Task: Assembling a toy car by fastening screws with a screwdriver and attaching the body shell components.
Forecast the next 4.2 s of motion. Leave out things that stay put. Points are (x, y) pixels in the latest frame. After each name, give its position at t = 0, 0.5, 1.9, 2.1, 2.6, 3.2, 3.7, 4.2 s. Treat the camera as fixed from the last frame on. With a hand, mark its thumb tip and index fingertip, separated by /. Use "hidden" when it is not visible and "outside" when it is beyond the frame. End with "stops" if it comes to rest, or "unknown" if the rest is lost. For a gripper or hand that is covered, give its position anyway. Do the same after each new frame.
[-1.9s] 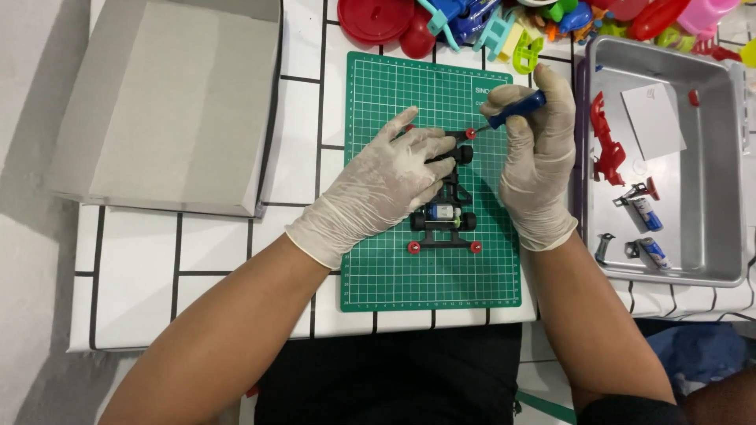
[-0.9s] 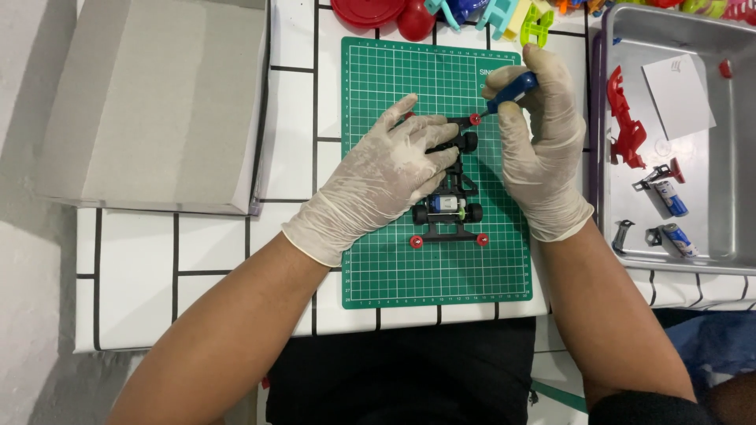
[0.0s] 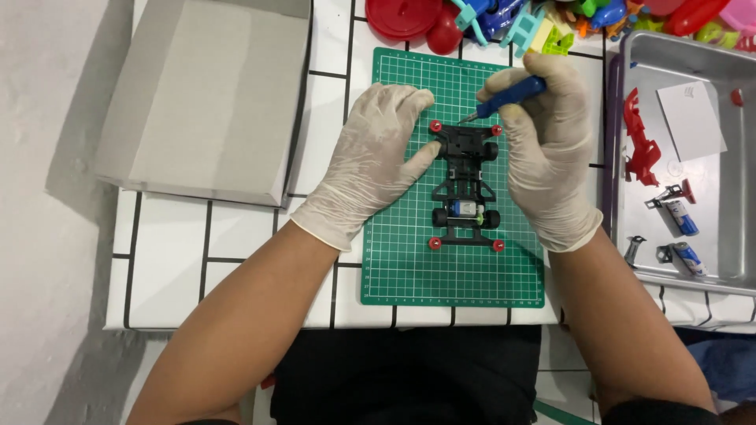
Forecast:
blue-handled screwdriver: (506, 99) (477, 99) (473, 99) (515, 97) (564, 242) (554, 238) (551, 236) (548, 240)
black toy car chassis: (465, 187) (463, 185) (463, 186) (465, 185) (466, 162) stops
left hand: (436, 142)/(429, 103) (445, 149)/(427, 119) (445, 148)/(430, 120) (448, 150)/(437, 95) (482, 245)/(494, 219) stops
right hand: (511, 102)/(529, 64) (482, 104)/(490, 68) (470, 105)/(482, 69) (518, 103)/(546, 60) (574, 252)/(603, 226) (562, 246)/(586, 222) (560, 244)/(584, 220) (543, 245)/(580, 229)

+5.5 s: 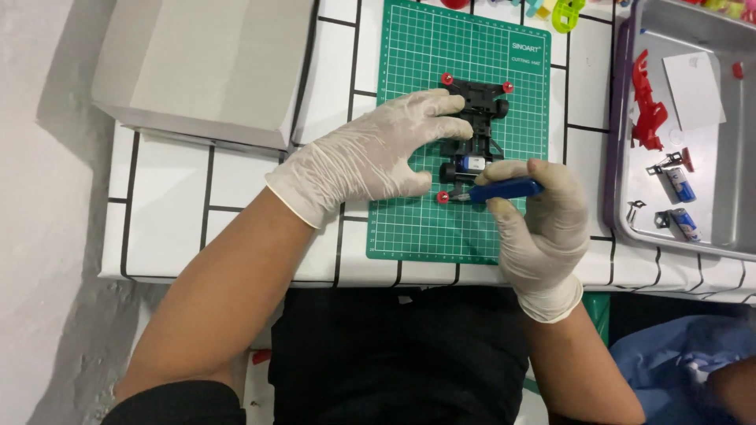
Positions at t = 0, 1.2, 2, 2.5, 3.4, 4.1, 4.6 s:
blue-handled screwdriver: (499, 191) (485, 186) (482, 185) (479, 189) outside (715, 191) hidden
black toy car chassis: (475, 141) (473, 139) (473, 140) (473, 139) (489, 143) (488, 165) (488, 165)
left hand: (425, 183)/(469, 136) (434, 194)/(453, 151) (434, 194)/(453, 152) (433, 195)/(454, 151) (428, 195)/(470, 143) (428, 102)/(445, 95) (434, 104)/(444, 97)
right hand: (500, 195)/(536, 166) (488, 193)/(513, 164) (482, 191)/(509, 161) (472, 195)/(498, 172) outside (715, 205)/(722, 205) (666, 170)/(697, 144)

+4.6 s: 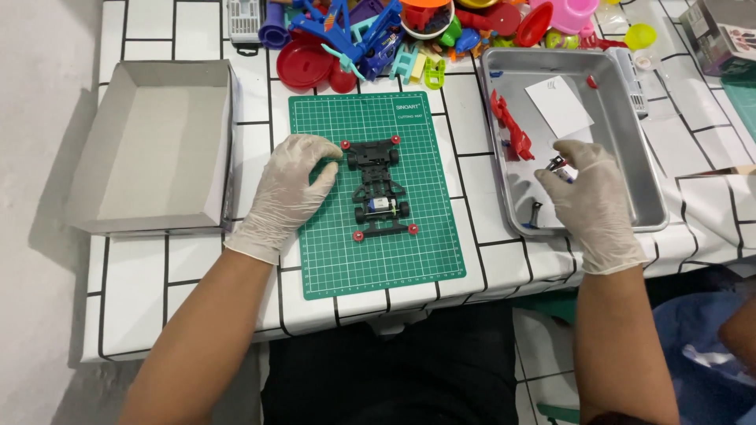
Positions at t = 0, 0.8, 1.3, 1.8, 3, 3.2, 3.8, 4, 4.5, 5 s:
red toy car body shell: (512, 129) (546, 105) (383, 181) (366, 181) (374, 174) stops
left hand: (332, 164)/(338, 157) (345, 163)/(346, 139) (375, 201)/(361, 152) (363, 182)/(347, 136) (370, 186)/(350, 119) (365, 186)/(352, 121) (355, 186)/(356, 129) (352, 182)/(358, 131) (369, 182)/(356, 126) (373, 186)/(359, 128)
right hand: (543, 172)/(560, 146) (554, 139)/(575, 114) (418, 204)/(424, 170) (387, 238)/(379, 186) (393, 221)/(383, 172) (393, 220)/(381, 170) (392, 224)/(382, 177) (391, 225)/(382, 176) (386, 221)/(378, 176) (391, 217)/(374, 176)

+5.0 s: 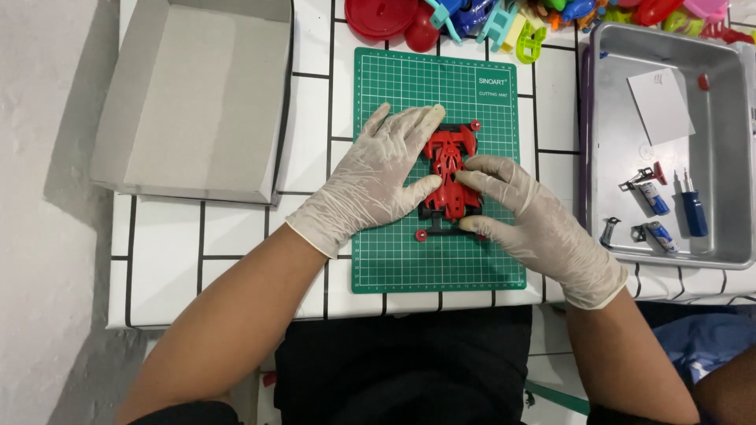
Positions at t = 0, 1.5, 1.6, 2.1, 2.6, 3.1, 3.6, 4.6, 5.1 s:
black toy car chassis: (446, 195) (447, 188) (447, 186) (449, 180) (446, 176) (444, 176) (446, 177) (439, 175) (432, 166)
red toy car body shell: (450, 172) (452, 166) (450, 167) (452, 168) (449, 168) (448, 169) (448, 169) (442, 159) (433, 149)
left hand: (442, 180)/(440, 109) (456, 195)/(442, 94) (452, 172)/(437, 82) (462, 179)/(441, 109) (463, 167)/(445, 115) (462, 168)/(449, 119) (462, 171)/(453, 120) (460, 159)/(441, 127) (455, 143)/(437, 115)
right hand: (464, 224)/(454, 174) (463, 217)/(462, 172) (460, 217)/(464, 174) (451, 219)/(467, 184) (438, 225)/(454, 182) (436, 229)/(453, 188) (438, 227)/(456, 186) (438, 218)/(454, 169) (448, 195)/(445, 155)

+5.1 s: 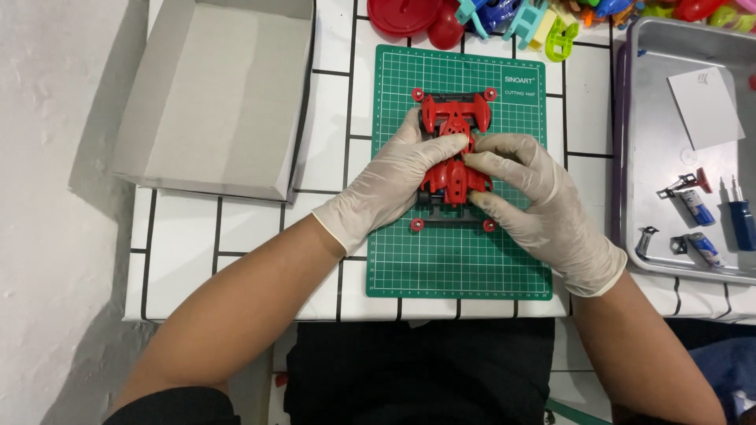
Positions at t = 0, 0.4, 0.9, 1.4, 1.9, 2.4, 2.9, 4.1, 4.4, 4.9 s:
black toy car chassis: (454, 165) (456, 164) (455, 166) (458, 164) (468, 168) (492, 174) (483, 161) (470, 145) (466, 140) (466, 136)
red toy car body shell: (455, 148) (457, 146) (457, 147) (460, 148) (472, 153) (497, 155) (486, 144) (469, 127) (463, 123) (462, 118)
small black body clip: (678, 244) (678, 244) (678, 244) (678, 244) (678, 244) (678, 244) (678, 244) (689, 218) (613, 224) (496, 233)
left hand: (479, 141)/(459, 113) (480, 146)/(458, 114) (482, 150)/(458, 113) (482, 152)/(459, 104) (494, 172)/(471, 90) (505, 204)/(504, 157) (500, 186)/(491, 148) (474, 150)/(480, 137) (479, 144)/(470, 128) (482, 140)/(473, 127)
right hand: (469, 196)/(467, 154) (469, 192)/(468, 157) (468, 196)/(469, 158) (495, 182)/(503, 146) (459, 200)/(484, 153) (485, 203)/(508, 166) (509, 221)/(516, 181) (692, 236)/(676, 219) (517, 258)/(506, 243) (521, 237)/(513, 220)

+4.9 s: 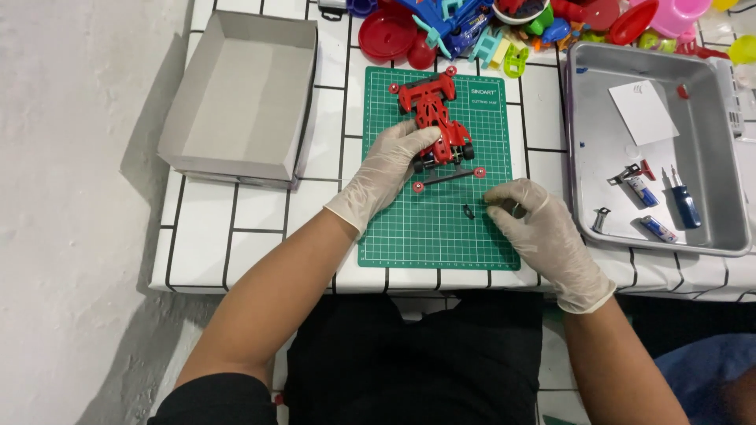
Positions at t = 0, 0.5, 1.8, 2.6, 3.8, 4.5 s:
black toy car chassis: (437, 131) (436, 134) (437, 134) (438, 136) (444, 143) (444, 146)
small black body clip: (468, 211) (465, 215) (450, 177) (451, 170) (468, 159) (468, 163)
left hand: (449, 132)/(443, 125) (450, 130)/(445, 126) (455, 129)/(448, 130) (457, 131)/(449, 136) (466, 117)/(455, 121) (467, 127)/(462, 129)
right hand: (489, 213)/(481, 199) (474, 225)/(471, 219) (449, 190)/(451, 189) (454, 176)/(457, 175) (470, 155)/(476, 152) (468, 171)/(464, 172)

